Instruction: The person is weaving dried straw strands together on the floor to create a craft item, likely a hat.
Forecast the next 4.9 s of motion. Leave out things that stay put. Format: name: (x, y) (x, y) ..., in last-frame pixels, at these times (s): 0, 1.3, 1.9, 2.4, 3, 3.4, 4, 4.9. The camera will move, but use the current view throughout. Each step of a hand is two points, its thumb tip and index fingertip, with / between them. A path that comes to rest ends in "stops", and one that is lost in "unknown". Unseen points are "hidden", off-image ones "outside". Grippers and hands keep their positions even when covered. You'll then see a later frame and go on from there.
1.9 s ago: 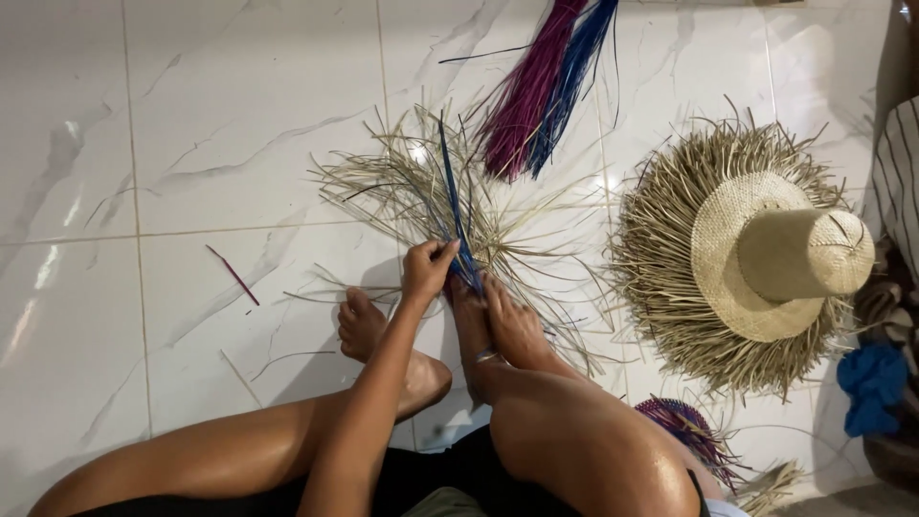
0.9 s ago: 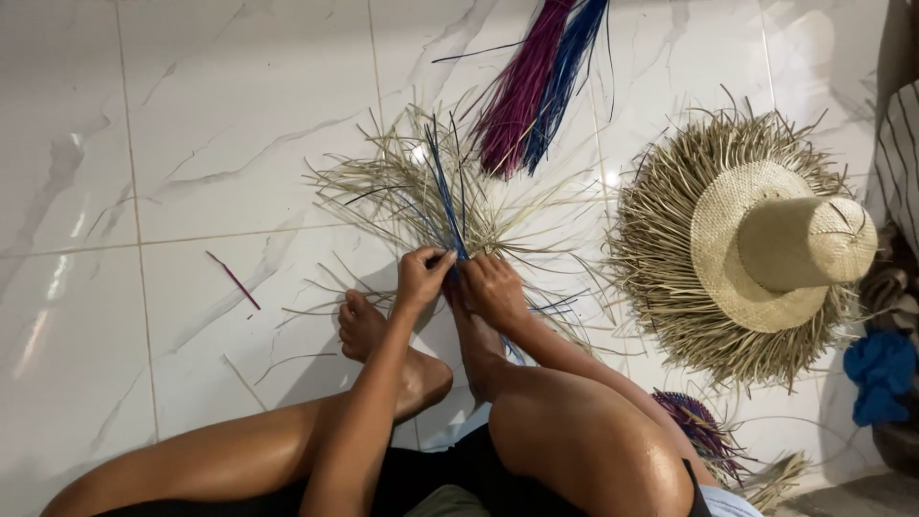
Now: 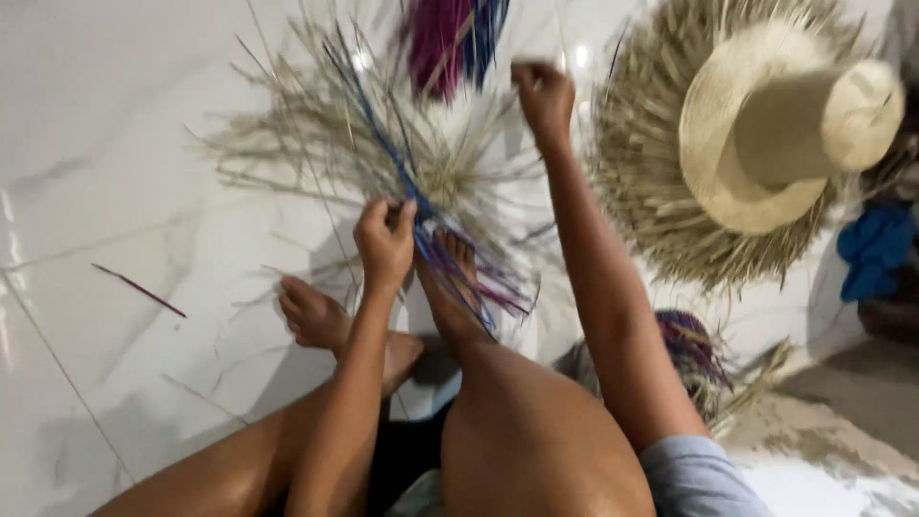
single blue straw strand: hidden hidden hidden (476, 11) (490, 24) (460, 115) (494, 117) (409, 202)
left hand: (413, 205)/(402, 217) (377, 254)/(350, 244) (374, 254)/(350, 249) (376, 257)/(352, 250) (409, 206)/(399, 191) (458, 191)/(455, 184) (440, 213)/(442, 211) (401, 236)/(402, 240)
right hand: (517, 70)/(520, 68) (465, 24)/(474, 30) (463, 19)/(464, 24) (463, 9)/outside (490, 37)/outside (459, 167)/(470, 135) (647, 149)/(664, 129) (432, 154)/(437, 157)

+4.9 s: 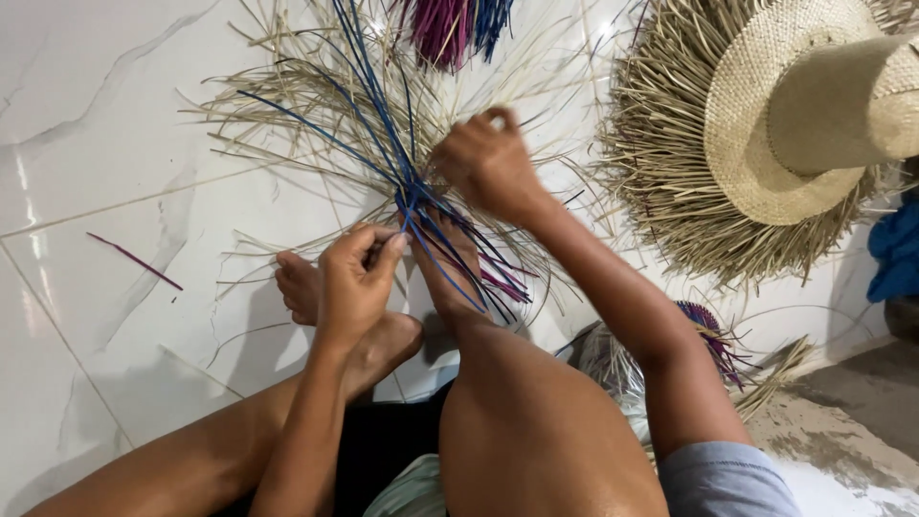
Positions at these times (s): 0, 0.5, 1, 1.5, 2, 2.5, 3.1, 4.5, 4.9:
single blue straw strand: (414, 204) (363, 134) (386, 155) (412, 140) (411, 157) (410, 178) (400, 89) (438, 196) (423, 181)
left hand: (404, 240)/(405, 244) (167, 276)/(168, 279) (362, 163)/(369, 164) (363, 212)/(373, 200) (156, 277)/(159, 256) (397, 199)/(392, 186) (329, 208)/(332, 196) (425, 198)/(426, 195) (337, 211)/(342, 204)
right hand: (439, 153)/(444, 156) (625, 37)/(618, 49) (418, 139)/(406, 142) (474, 77)/(465, 87) (653, 22)/(640, 32) (417, 172)/(430, 173) (455, 162)/(463, 174) (430, 148)/(439, 134) (530, 124)/(524, 96)

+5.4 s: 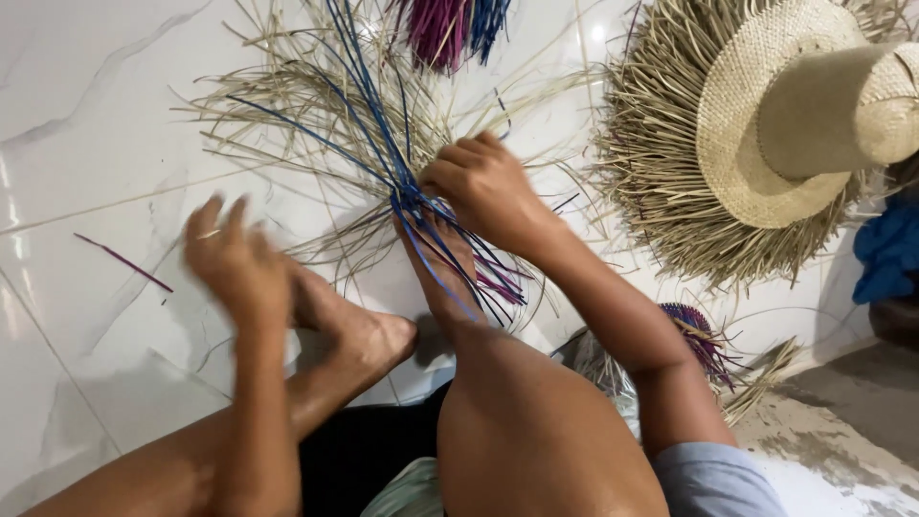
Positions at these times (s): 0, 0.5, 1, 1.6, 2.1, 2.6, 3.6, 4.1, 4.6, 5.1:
straw weaving with blue and purple strands: (406, 175) (400, 173) (394, 170) (397, 173) (396, 172) (398, 174) (403, 177) (398, 175) (383, 158) (358, 168)
single blue straw strand: (419, 190) (392, 183) (393, 186) (400, 183) (399, 181) (402, 190) (474, 211) (415, 182) (433, 138) (428, 136)
left hand: (264, 224)/(258, 206) (389, 190)/(386, 191) (388, 196)/(387, 197) (388, 193)/(388, 190) (392, 195)/(392, 196) (390, 192)/(388, 196) (387, 194)/(382, 201) (386, 187)/(375, 196) (390, 178)/(379, 184) (378, 170)/(376, 179)
right hand: (415, 185)/(430, 183) (390, 182)/(404, 179) (401, 183)/(404, 172) (405, 206)/(409, 202) (400, 182)/(390, 181) (411, 201)/(420, 204) (396, 216)/(394, 216) (405, 248)/(406, 243) (402, 168)/(419, 167) (407, 157)/(417, 156)

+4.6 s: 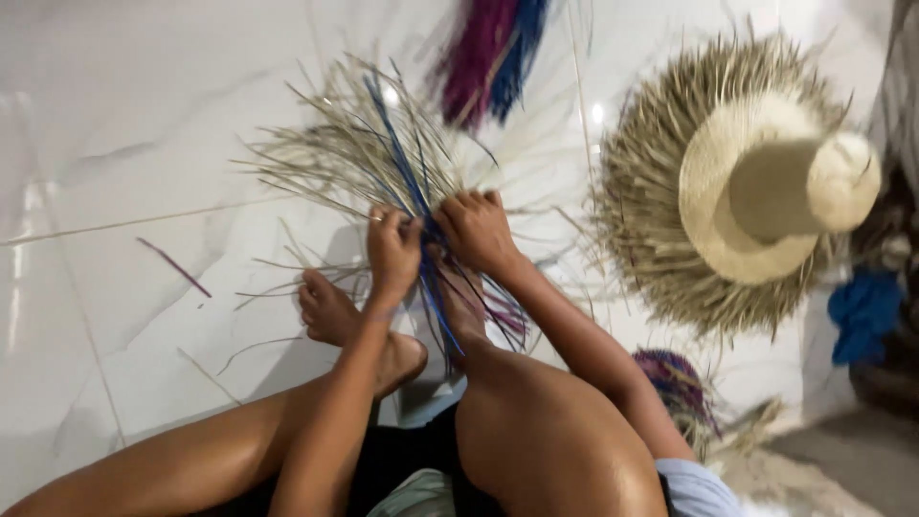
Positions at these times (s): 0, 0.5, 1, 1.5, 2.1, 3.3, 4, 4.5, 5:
single blue straw strand: (459, 194) (455, 192) (451, 200) hidden hidden (490, 200) hidden hidden (483, 164)
left hand: (420, 224)/(410, 229) (409, 218)/(406, 225) (415, 230)/(414, 222) (412, 235)/(410, 227) (416, 231)/(413, 225) (420, 202)/(417, 198) (417, 214)/(414, 207) (411, 215)/(410, 208) (415, 217)/(403, 195)
right hand: (433, 215)/(446, 216) (439, 206)/(447, 206) (437, 224)/(438, 217) (440, 59)/(431, 59) (451, 226)/(454, 213) (428, 237)/(440, 224) (438, 190)/(437, 182) (435, 196)/(429, 180) (441, 167)/(446, 166)

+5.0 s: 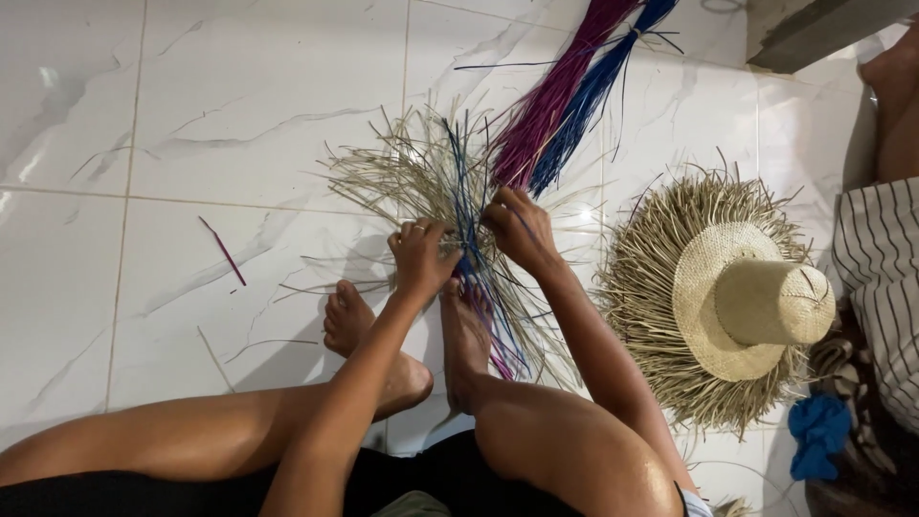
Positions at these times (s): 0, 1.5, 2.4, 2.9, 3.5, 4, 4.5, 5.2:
single blue straw strand: (520, 223) (512, 260) (516, 247) (512, 244) (506, 241) (506, 248) (509, 250) (514, 236)
left hand: (453, 253)/(449, 232) (456, 254)/(458, 250) (454, 255)/(450, 253) (458, 252)/(456, 251) stops
right hand: (485, 217)/(489, 218) (484, 253)/(485, 248) (480, 249)/(484, 243) (480, 219)/(469, 217) (459, 245)/(459, 238) (464, 245)/(465, 239) (468, 249)/(469, 241) (476, 229)/(480, 223)

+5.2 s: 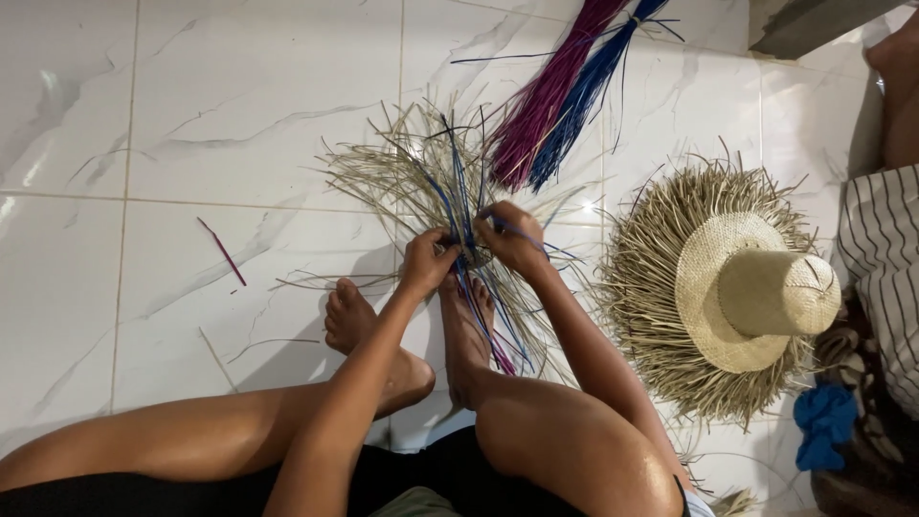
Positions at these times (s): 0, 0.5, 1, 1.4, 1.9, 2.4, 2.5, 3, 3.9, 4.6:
straw weaving with blue and purple strands: (458, 231) (457, 231) (458, 233) (460, 233) (463, 235) (466, 237) (468, 237) (487, 242) (475, 255) (472, 248)
single blue straw strand: (514, 231) (510, 255) (512, 261) (532, 229) (723, 237) (570, 212) (588, 212) (818, 262) (649, 357) (647, 329)
left hand: (459, 249)/(457, 242) (460, 247)/(455, 244) (469, 251)/(459, 246) (466, 253)/(457, 247) (466, 257)/(457, 251) (469, 258)/(461, 252) (470, 261)/(461, 254) (498, 263)/(468, 266) (406, 184)/(366, 168) (481, 258)/(468, 261)
right hand: (475, 224)/(479, 218) (470, 253)/(479, 247) (477, 255)/(482, 247) (510, 188)/(508, 194) (720, 230)/(713, 226) (557, 224)/(559, 225) (575, 221)/(575, 226) (805, 285)/(802, 306) (697, 325)/(714, 350) (491, 274)/(496, 273)

